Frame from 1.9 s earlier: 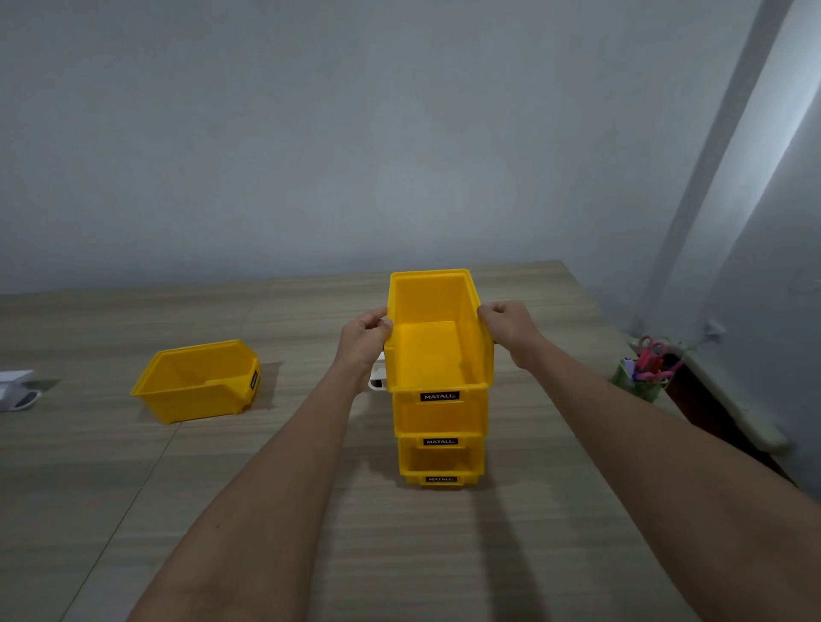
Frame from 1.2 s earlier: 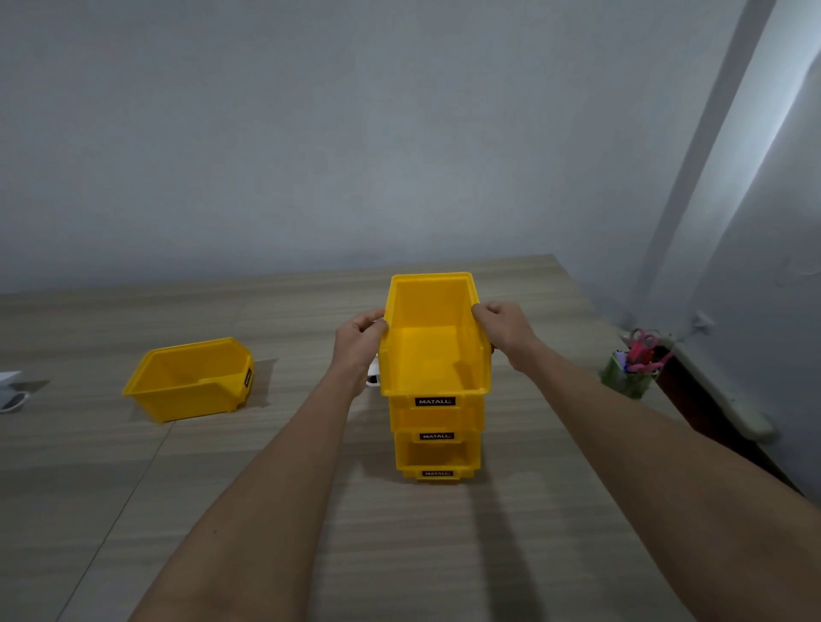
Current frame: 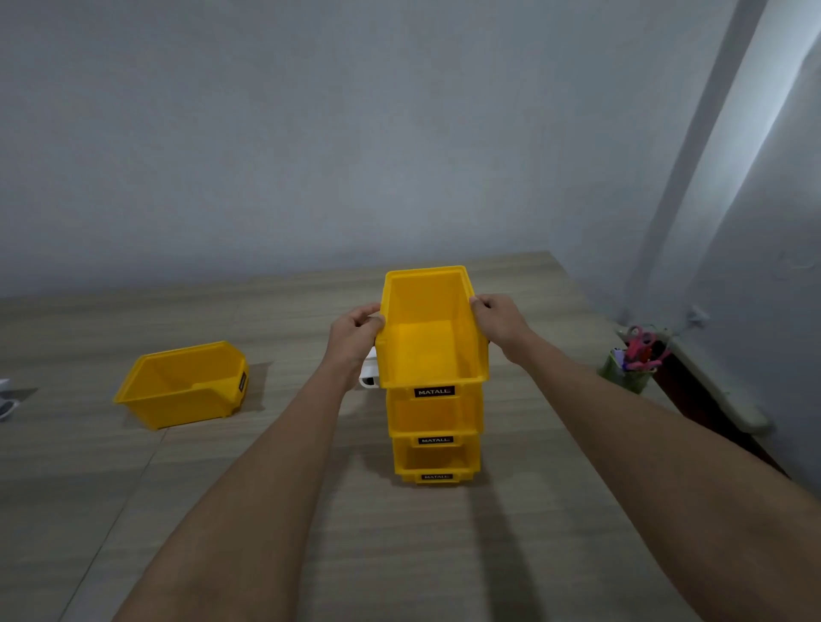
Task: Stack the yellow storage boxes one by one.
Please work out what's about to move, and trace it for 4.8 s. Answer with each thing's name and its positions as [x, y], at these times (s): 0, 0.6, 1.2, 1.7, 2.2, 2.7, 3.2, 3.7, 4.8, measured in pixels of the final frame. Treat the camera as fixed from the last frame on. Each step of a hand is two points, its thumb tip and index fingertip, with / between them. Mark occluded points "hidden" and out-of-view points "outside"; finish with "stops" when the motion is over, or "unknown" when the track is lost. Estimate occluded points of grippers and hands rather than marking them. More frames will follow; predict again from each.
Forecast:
left hand: [381, 321]/[383, 309] [385, 318]/[388, 306] [385, 320]/[384, 308] [384, 321]/[382, 309] [373, 319]/[380, 325] [312, 297]/[320, 300] [146, 323]/[152, 326] [117, 385]/[124, 389] [155, 408]/[157, 408]
right hand: [474, 297]/[469, 323] [474, 294]/[474, 317] [474, 292]/[476, 322] [473, 295]/[476, 316] [493, 295]/[474, 319] [441, 265]/[444, 280] [274, 289]/[279, 304] [204, 357]/[202, 365] [208, 376]/[206, 374]

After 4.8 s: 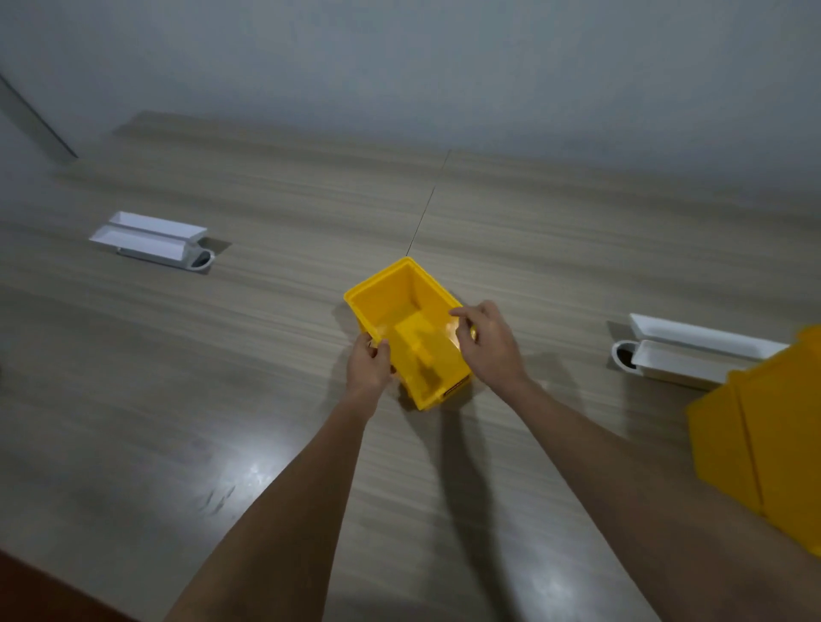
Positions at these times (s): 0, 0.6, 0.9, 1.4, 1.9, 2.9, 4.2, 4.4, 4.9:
yellow storage box: [413, 331] [456, 368] [507, 309] outside outside outside outside outside outside
left hand: [386, 338]/[381, 332] [417, 355]/[425, 346] [462, 300]/[470, 291] outside outside outside outside outside outside
right hand: [462, 320]/[453, 312] [511, 362]/[501, 368] [584, 309]/[563, 313] outside outside outside outside outside outside

